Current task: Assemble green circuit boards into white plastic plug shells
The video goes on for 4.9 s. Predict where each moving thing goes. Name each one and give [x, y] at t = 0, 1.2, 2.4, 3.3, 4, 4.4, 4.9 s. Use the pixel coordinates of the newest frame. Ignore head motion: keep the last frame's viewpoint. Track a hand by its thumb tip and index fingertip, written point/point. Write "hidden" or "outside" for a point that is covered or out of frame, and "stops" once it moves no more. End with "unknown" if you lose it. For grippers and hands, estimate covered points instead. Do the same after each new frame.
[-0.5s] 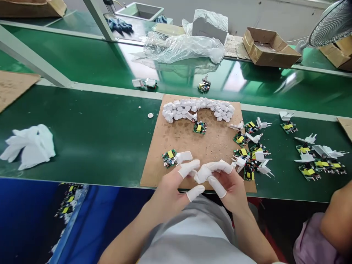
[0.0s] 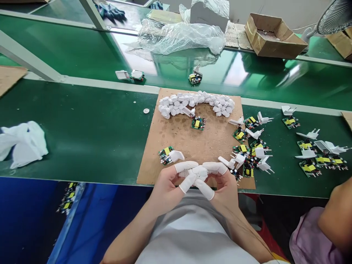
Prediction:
white putty lump: [199, 174] [200, 180] [205, 165] [194, 169] [195, 174] [191, 177] [188, 182]
small white putty piece: hidden hidden hidden [210, 162] [211, 154] stops
left hand: [199, 174]/[200, 169] [201, 181]/[199, 175] [192, 172]/[195, 163] [193, 165]/[200, 158] [188, 178]/[197, 173] [191, 188]/[188, 168] [192, 193]/[191, 176]
right hand: [195, 180]/[202, 170] [214, 189]/[206, 182] [212, 167]/[210, 163] [213, 168]/[206, 164] [204, 179]/[199, 166] [202, 185]/[197, 182] [195, 192]/[186, 182]

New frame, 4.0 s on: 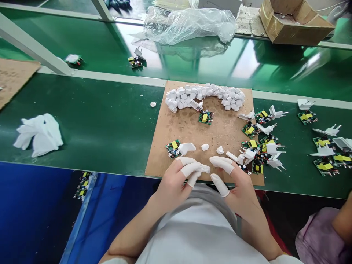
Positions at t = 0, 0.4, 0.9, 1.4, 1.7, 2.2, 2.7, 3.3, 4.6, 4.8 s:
white putty lump: [204, 169] [201, 172] [198, 177] [198, 178] [199, 178] [200, 174] [200, 176] [197, 178] [219, 174] [224, 171]
left hand: [196, 172]/[205, 168] [199, 182]/[196, 163] [201, 187]/[200, 171] [200, 185]/[201, 171] [199, 183]/[202, 172] [198, 181]/[203, 171] [204, 181]/[203, 173] [199, 174]/[201, 175] [198, 177]/[194, 173] [196, 169]/[200, 161]
right hand: [212, 174]/[207, 161] [211, 179]/[206, 177] [203, 187]/[195, 176] [203, 180]/[202, 176] [202, 182]/[201, 173] [201, 178]/[201, 178] [203, 178]/[203, 181] [194, 180]/[202, 179] [219, 163]/[217, 166] [223, 161]/[217, 161]

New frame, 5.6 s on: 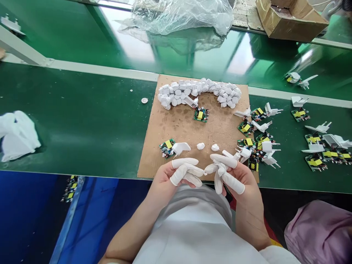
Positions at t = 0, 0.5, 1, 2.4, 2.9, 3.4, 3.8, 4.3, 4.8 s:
white putty lump: [220, 171] [214, 170] [209, 173] [215, 175] [219, 165] [221, 171] [218, 175] [218, 172] [221, 171]
small white putty piece: [195, 171] [196, 169] [192, 174] [187, 171] [191, 170] [191, 167] stops
left hand: [190, 166]/[197, 164] [192, 168]/[197, 165] [191, 165]/[195, 175] [187, 163]/[197, 165] [195, 166]/[198, 162] [196, 171]/[199, 159] [197, 169]/[196, 156] [172, 160]/[172, 140] [167, 155]/[165, 141]
right hand: [218, 173]/[210, 158] [215, 176]/[211, 167] [204, 174]/[201, 174] [217, 168]/[212, 169] [220, 163]/[218, 160] [222, 165]/[214, 164] [213, 180]/[211, 169] [218, 172]/[215, 168] [223, 164]/[217, 163]

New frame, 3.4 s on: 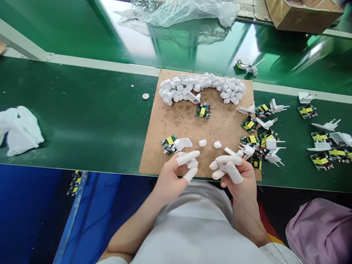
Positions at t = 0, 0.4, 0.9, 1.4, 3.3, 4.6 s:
green circuit board with white plug: [172, 144] [172, 144] [173, 147] [169, 143] [193, 161] [193, 163]
white putty lump: [223, 169] [219, 172] [220, 170] [223, 169] [198, 166] [197, 168]
left hand: [197, 168]/[200, 156] [198, 166]/[198, 153] [173, 156]/[173, 137] [168, 151]/[166, 137] [186, 165]/[198, 152] unknown
right hand: [225, 162]/[216, 161] [215, 177]/[213, 166] [220, 169]/[217, 165] [225, 162]/[219, 160] [190, 174]/[197, 155] [197, 163]/[196, 164]

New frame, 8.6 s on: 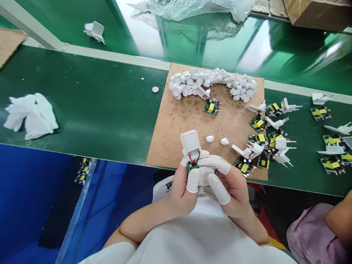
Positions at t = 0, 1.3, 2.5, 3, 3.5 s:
left hand: [196, 168]/[204, 150] [207, 184]/[209, 145] [198, 169]/[210, 148] [201, 168]/[205, 147] unknown
right hand: [206, 178]/[195, 167] [207, 174]/[198, 156] [199, 168]/[201, 166] [208, 167]/[195, 165] [204, 173]/[198, 163]

